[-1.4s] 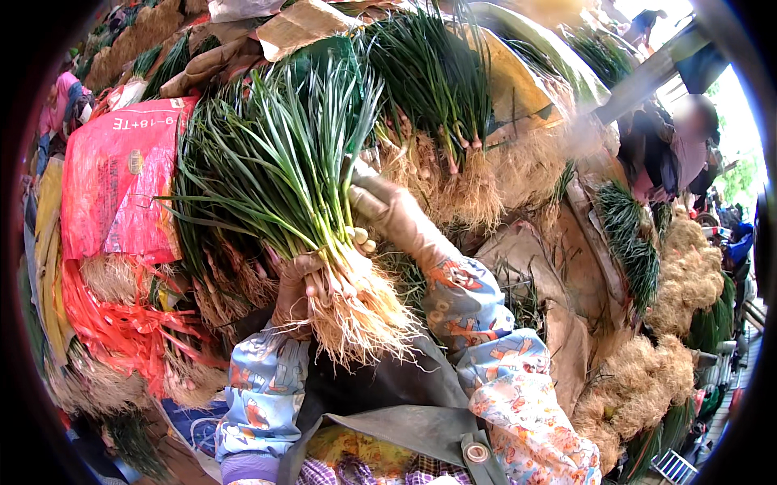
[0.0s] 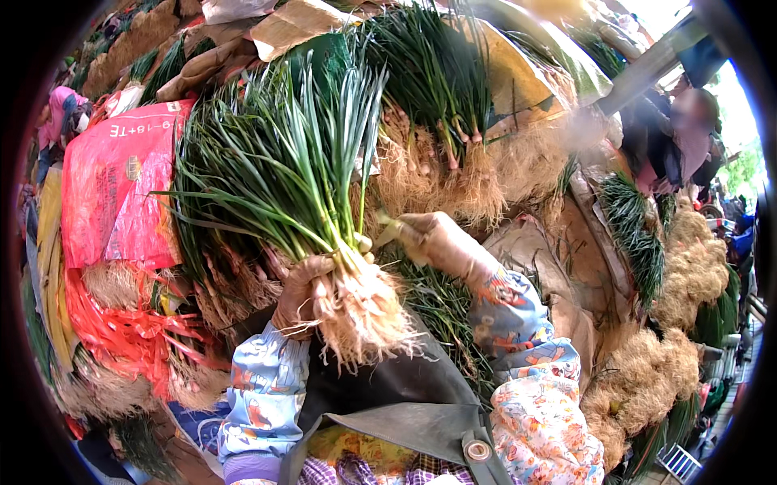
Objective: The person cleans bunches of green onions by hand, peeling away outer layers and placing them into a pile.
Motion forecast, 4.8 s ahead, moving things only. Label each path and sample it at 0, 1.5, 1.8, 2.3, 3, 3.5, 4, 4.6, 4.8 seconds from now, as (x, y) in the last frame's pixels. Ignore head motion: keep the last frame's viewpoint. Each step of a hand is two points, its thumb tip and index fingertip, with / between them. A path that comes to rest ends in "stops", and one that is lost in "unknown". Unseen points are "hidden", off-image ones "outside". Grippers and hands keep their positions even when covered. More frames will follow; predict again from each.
bunch of green onions with pale roots: (328, 228) (330, 235) (319, 251) (348, 389) (506, 319) (497, 316) (491, 312) (526, 293) (523, 291)
left hand: (325, 260)/(352, 249) (331, 269)/(369, 245) (325, 280)/(364, 260) (354, 459)/(362, 445) (209, 347)/(214, 332) (282, 222)/(286, 190) (449, 273)/(431, 241) (305, 253)/(291, 211) (496, 300)/(521, 235)
right hand: (401, 234)/(397, 233) (427, 235)/(429, 230) (405, 229)/(370, 186) (351, 436)/(300, 455) (501, 339)/(480, 315) (499, 333)/(475, 307) (484, 331)/(469, 305) (518, 299)/(530, 283) (519, 289)/(532, 275)

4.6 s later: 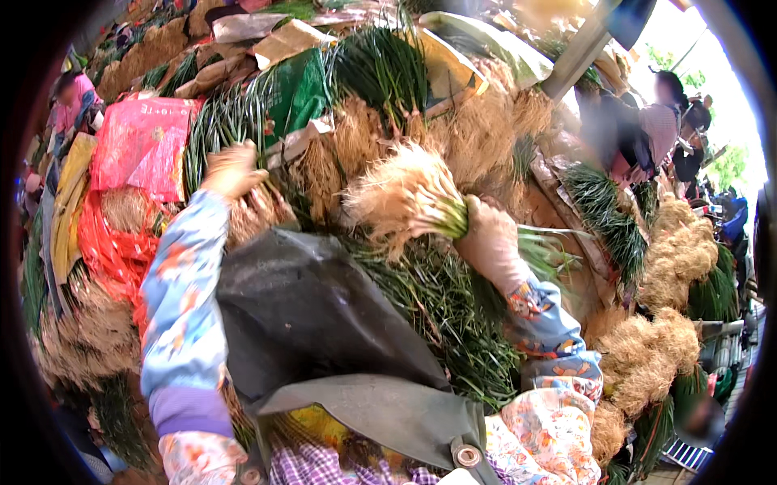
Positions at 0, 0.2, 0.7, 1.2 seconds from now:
bunch of green onions with pale roots: (467, 221) (465, 219) (408, 193) (338, 239)
left hand: (288, 170)/(283, 143) (409, 176)/(414, 125) (403, 238)/(395, 188) (321, 206)/(344, 188)
right hand: (461, 226)/(470, 211) (461, 218)/(470, 203) (418, 193)/(435, 163) (384, 212)/(400, 142)

